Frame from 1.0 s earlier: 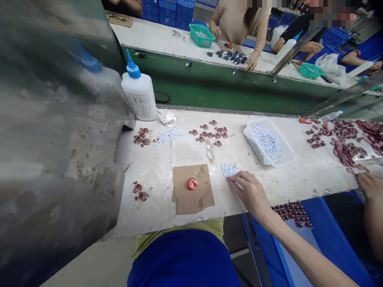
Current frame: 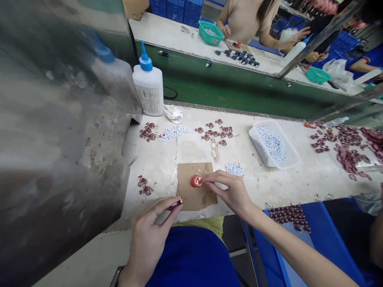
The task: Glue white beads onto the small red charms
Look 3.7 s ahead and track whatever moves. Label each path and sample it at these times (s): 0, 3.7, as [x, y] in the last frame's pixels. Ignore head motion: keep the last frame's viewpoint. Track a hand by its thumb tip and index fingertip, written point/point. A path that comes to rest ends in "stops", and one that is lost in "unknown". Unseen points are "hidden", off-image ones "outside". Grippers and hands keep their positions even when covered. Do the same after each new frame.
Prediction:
right hand: [207, 182]/[202, 183] [226, 177]/[223, 178]

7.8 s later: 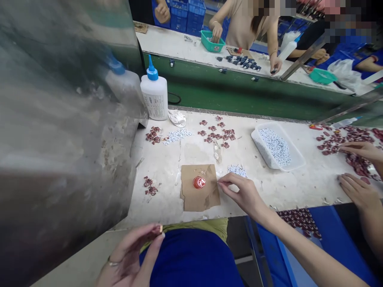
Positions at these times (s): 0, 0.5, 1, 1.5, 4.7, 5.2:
small dark red charm: [157, 230] [167, 210] [166, 212] [182, 213] hidden hidden
tiny white bead: [218, 182] [205, 180] [204, 181] [203, 197] hidden hidden
tiny white bead: hidden hidden hidden hidden [229, 182] [205, 181]
left hand: [163, 230]/[154, 224] [169, 215]/[161, 208] [168, 215]/[168, 207] [184, 215]/[182, 209] unknown
right hand: [221, 184]/[218, 185] [210, 182]/[206, 183] [210, 183]/[205, 185] [207, 198]/[203, 200] [232, 183]/[229, 186] [209, 183]/[206, 184]

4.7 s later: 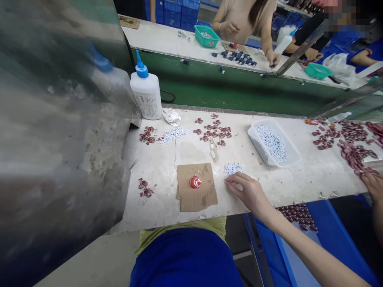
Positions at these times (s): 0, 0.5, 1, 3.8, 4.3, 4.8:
tiny white bead: [226, 181] [201, 181] [201, 182] hidden hidden hidden
tiny white bead: hidden hidden hidden [224, 182] [221, 183] [202, 181]
right hand: [229, 182]/[226, 184] [205, 183]/[202, 184] [207, 183]/[201, 185] [233, 188]/[225, 184] [224, 185]/[221, 188] [208, 184]/[203, 185]

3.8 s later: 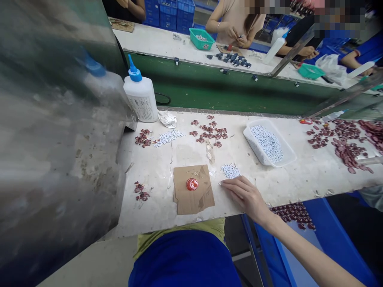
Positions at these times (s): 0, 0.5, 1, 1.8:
small dark red charm: hidden hidden [149, 240] [184, 214]
tiny white bead: [220, 183] [218, 185] [198, 183] [190, 211]
right hand: [230, 190]/[221, 186] [221, 186]/[218, 190] [203, 186]/[199, 187] [195, 216]/[191, 215]

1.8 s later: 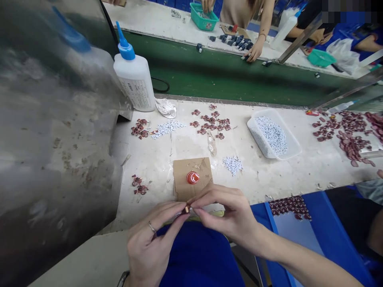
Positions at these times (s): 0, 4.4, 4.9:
right hand: [196, 212]/[192, 212] [236, 177]/[233, 176] [237, 182]/[232, 181]

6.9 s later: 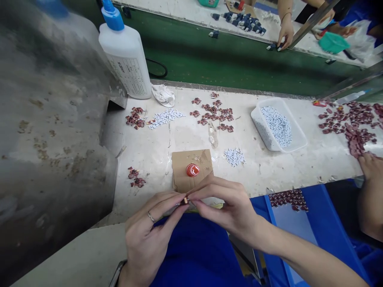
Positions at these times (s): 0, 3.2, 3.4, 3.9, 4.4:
small dark red charm: hidden hidden [163, 211] [158, 199] [183, 206]
tiny white bead: hidden [211, 172] [198, 169] [198, 170] [192, 203]
right hand: [195, 202]/[188, 203] [218, 174]/[214, 175] [206, 172]/[199, 172] [205, 172]/[198, 173] [199, 205]/[192, 205]

